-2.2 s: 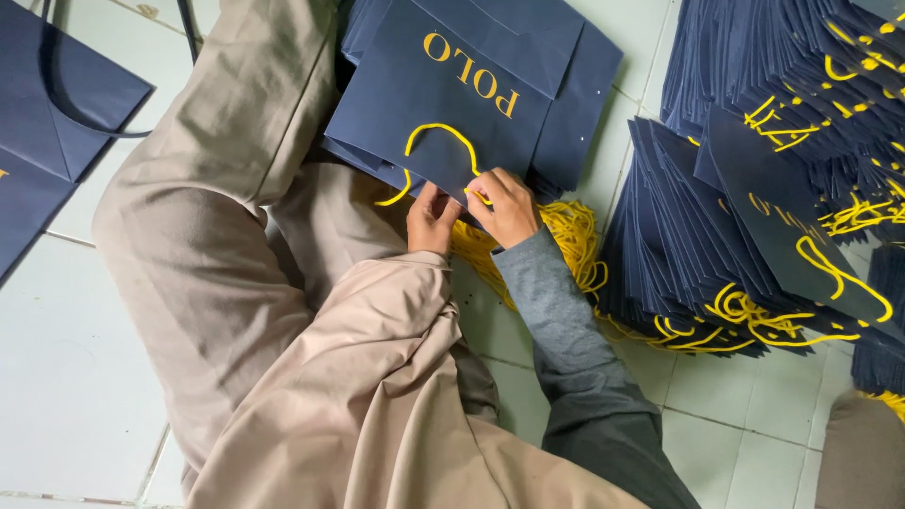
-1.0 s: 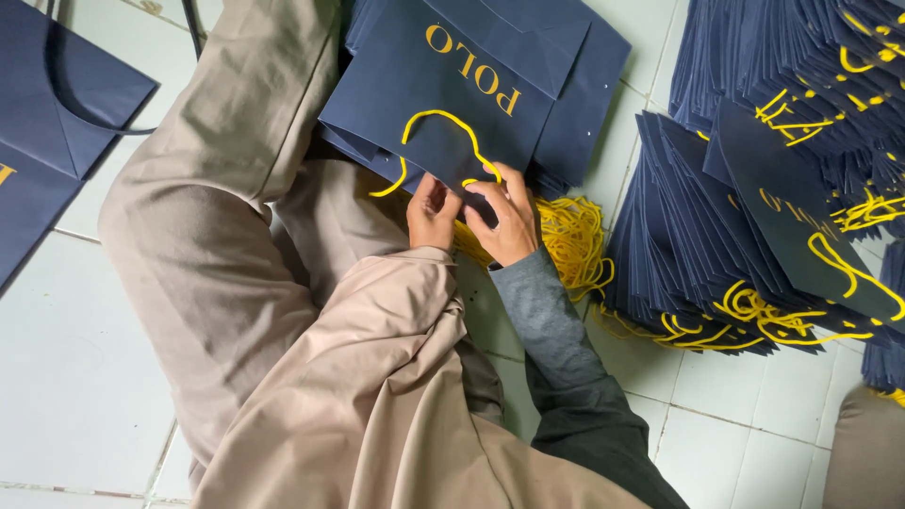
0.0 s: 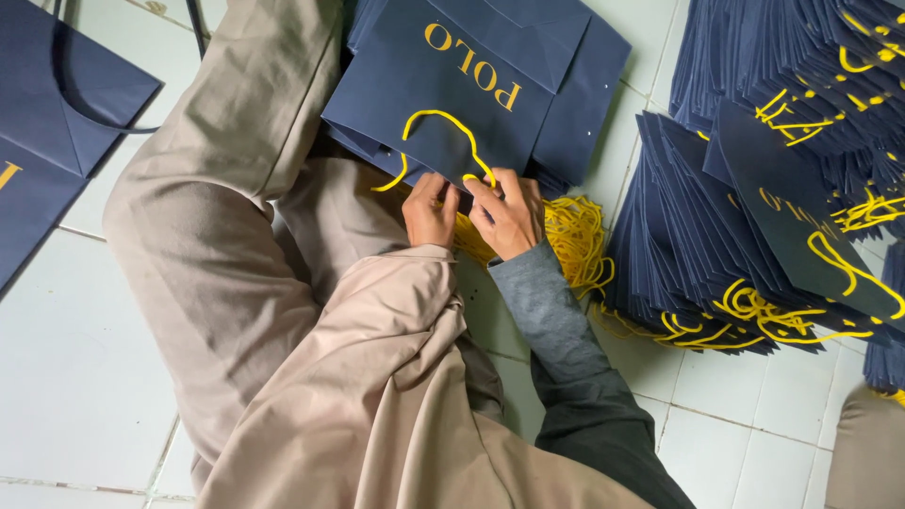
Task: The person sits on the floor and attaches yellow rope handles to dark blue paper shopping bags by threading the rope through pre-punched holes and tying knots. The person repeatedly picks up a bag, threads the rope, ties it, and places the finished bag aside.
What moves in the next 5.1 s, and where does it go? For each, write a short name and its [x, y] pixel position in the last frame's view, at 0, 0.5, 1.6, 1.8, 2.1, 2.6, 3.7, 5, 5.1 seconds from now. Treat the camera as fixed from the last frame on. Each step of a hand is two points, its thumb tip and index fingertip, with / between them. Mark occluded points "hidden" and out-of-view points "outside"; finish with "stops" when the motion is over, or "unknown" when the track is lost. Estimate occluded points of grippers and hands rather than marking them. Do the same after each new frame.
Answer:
dark blue POLO paper bag: [451, 86] [453, 87] [465, 64] stops
yellow rope handle: [445, 115] [447, 120] [443, 137] [441, 138] [442, 139] [432, 138] stops
left hand: [456, 184]/[458, 186] [458, 189]/[456, 187] [442, 212]/[452, 227] [442, 215]/[444, 213] [444, 221]/[439, 218] [434, 213]/[433, 210] [430, 205]/[428, 201] [440, 208]/[436, 209] [436, 209]/[430, 208]
right hand: [479, 195]/[466, 186] [475, 195]/[472, 183] [469, 236]/[464, 226] [445, 244]/[443, 237] [454, 216]/[458, 213] [444, 199]/[451, 197] [440, 208]/[443, 198] [468, 188]/[460, 196] [459, 191]/[455, 197]

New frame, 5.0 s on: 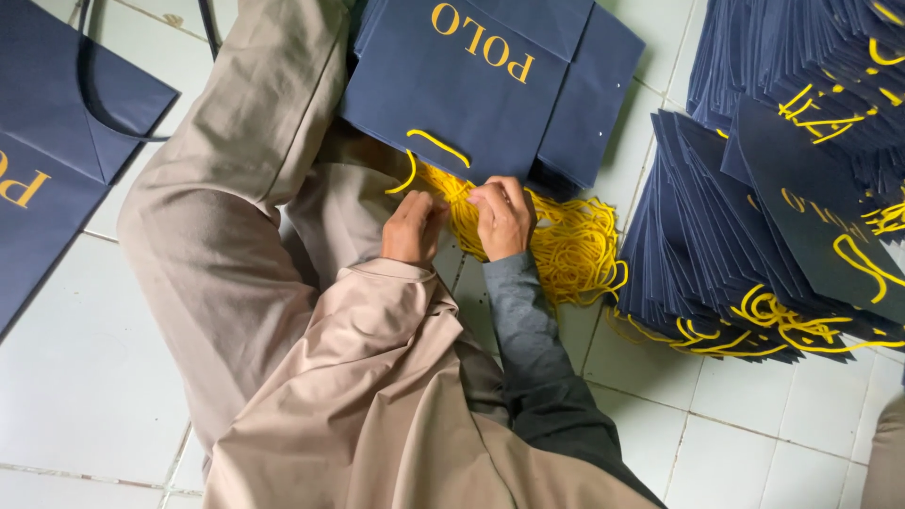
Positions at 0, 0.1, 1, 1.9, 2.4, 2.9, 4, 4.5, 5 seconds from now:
yellow rope handle: [440, 143] [440, 144] [445, 133] [452, 148] [433, 147] [454, 159] [432, 157] [436, 155] [462, 159]
left hand: [449, 210]/[445, 211] [446, 211]/[439, 210] [427, 201]/[425, 206] [417, 175]/[414, 172] [412, 176]/[416, 172] [411, 180]/[414, 175] [420, 179]/[417, 177] [412, 176]/[413, 175] [410, 177]/[413, 176]
right hand: [477, 189]/[469, 197] [469, 193]/[465, 198] [440, 152]/[459, 126] [429, 198]/[429, 198] [423, 162]/[424, 156] [416, 174]/[414, 165] [429, 172]/[426, 166] [424, 177]/[422, 167] [423, 177]/[423, 177]

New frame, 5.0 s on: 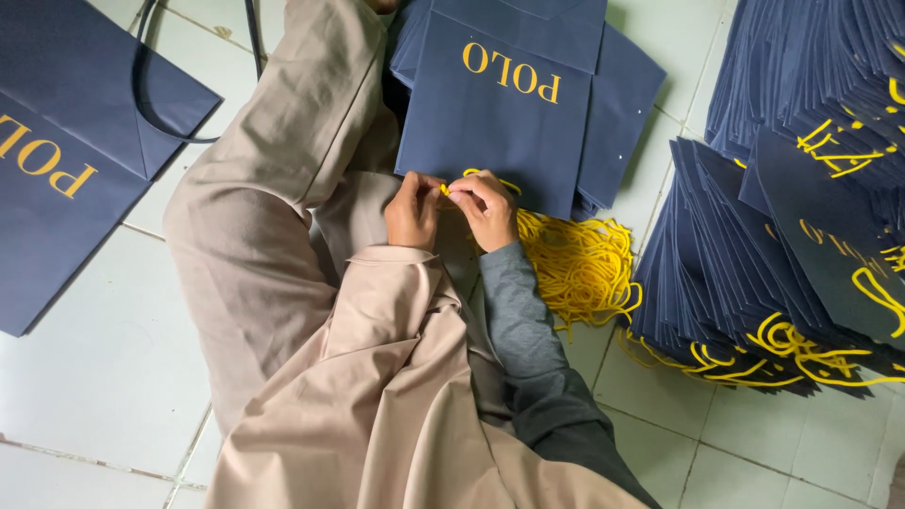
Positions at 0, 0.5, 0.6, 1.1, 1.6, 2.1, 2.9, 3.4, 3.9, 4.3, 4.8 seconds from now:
yellow rope handle: [486, 174] [492, 177] [504, 170] [499, 171] [498, 173] [496, 175] [496, 173] [496, 174] [498, 177] [475, 173] [505, 153]
left hand: [436, 189]/[438, 188] [449, 199]/[443, 195] [448, 201]/[443, 197] [449, 200]/[447, 194] [448, 198]/[447, 196] [447, 199]/[447, 196] [454, 200]/[455, 199] [452, 201]/[451, 202] [459, 209]/[449, 208] [459, 211]/[448, 200] [449, 209]/[434, 175]
right hand: [448, 190]/[448, 190] [455, 185]/[452, 185] [464, 178]/[461, 178] [457, 196]/[456, 194] [457, 201]/[451, 190] [451, 201]/[456, 201] [456, 204]/[458, 194] [470, 192]/[465, 193] [468, 199]/[462, 203] [482, 187]/[477, 176] [521, 175]/[511, 157]

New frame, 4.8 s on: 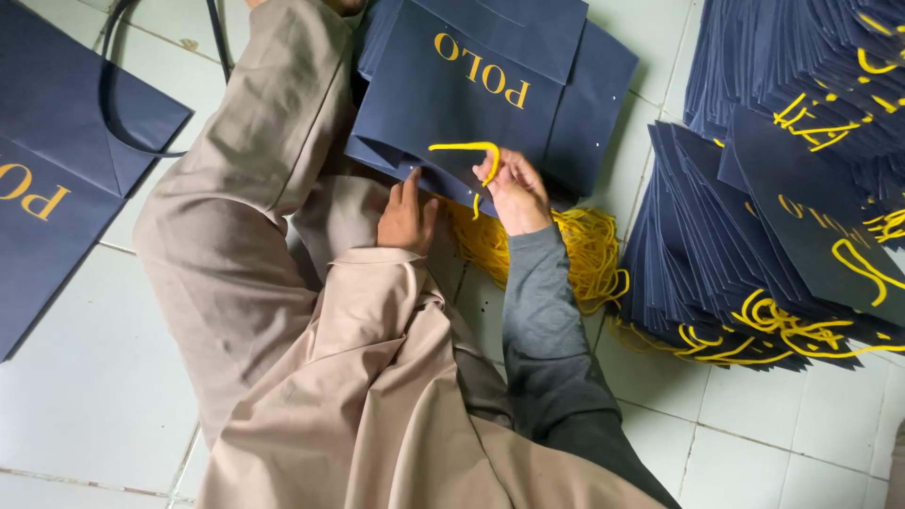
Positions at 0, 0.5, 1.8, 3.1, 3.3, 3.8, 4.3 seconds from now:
dark blue POLO paper bag: [468, 93] [470, 101] [475, 96] [502, 101] [502, 101] [502, 101] [510, 107]
yellow rope handle: [484, 146] [431, 200] [504, 143] hidden hidden hidden hidden
yellow rope handle: hidden hidden hidden hidden hidden [492, 249] [504, 185]
left hand: [434, 205]/[417, 172] [445, 196]/[421, 194] [479, 215]/[479, 168] [449, 220]/[448, 215] [447, 230]/[446, 224] [483, 250]/[481, 248] [459, 190]/[453, 186]
right hand: [501, 167]/[490, 149] [460, 205]/[462, 200] [420, 150]/[401, 94] [552, 246]/[549, 239] [546, 251]/[550, 247] [498, 252]/[496, 244] [488, 179]/[486, 170]

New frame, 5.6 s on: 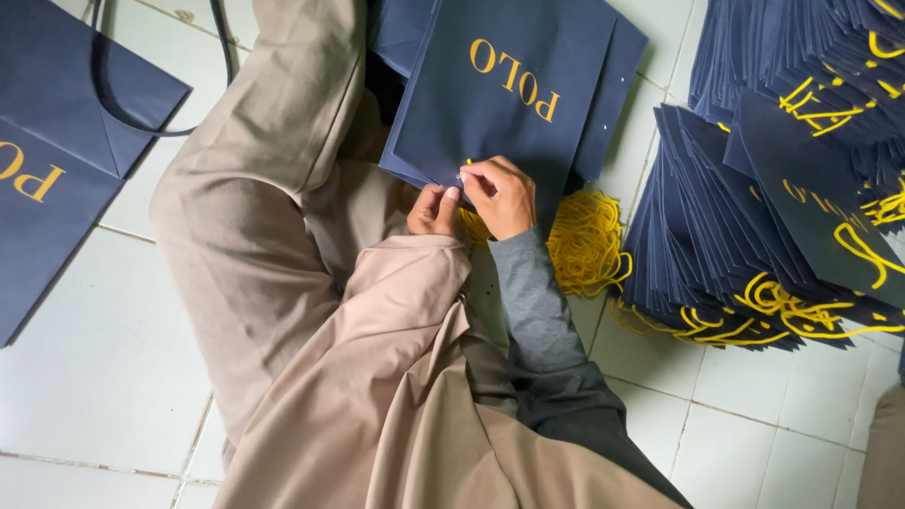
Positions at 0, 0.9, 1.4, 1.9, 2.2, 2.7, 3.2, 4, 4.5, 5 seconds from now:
yellow rope handle: [471, 167] [473, 182] [454, 175] [477, 165] [480, 176] [465, 163] [494, 190] [480, 165] stops
left hand: [452, 187]/[453, 190] [446, 188]/[444, 178] [446, 187]/[444, 177] [441, 185]/[446, 175] [440, 176]/[440, 176] [470, 211]/[466, 201] [467, 183]/[469, 184] [476, 185]/[460, 157] [480, 184]/[471, 165] [478, 183]/[472, 171]
right hand: [466, 176]/[462, 171] [460, 174]/[454, 169] [453, 175]/[446, 169] [457, 168]/[457, 162] [452, 199]/[460, 153] [469, 181]/[469, 158] [554, 240]/[552, 230] [493, 185]/[494, 173] stops

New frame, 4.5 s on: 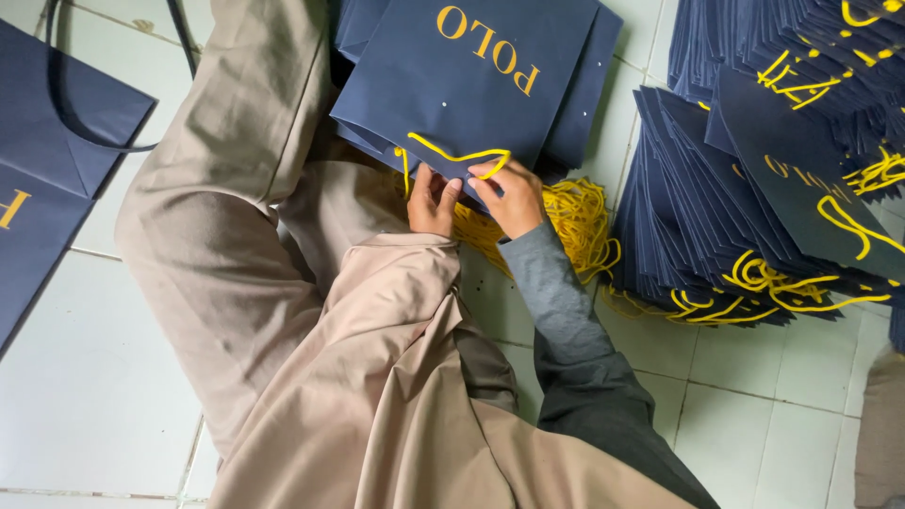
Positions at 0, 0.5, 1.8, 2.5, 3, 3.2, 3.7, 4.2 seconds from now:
right hand: [473, 181]/[468, 168] [473, 184]/[470, 171] [475, 186]/[467, 178] [471, 183]/[471, 176] [492, 190]/[500, 171] [484, 184]/[488, 177] [473, 178]/[469, 171] [463, 171]/[468, 176]

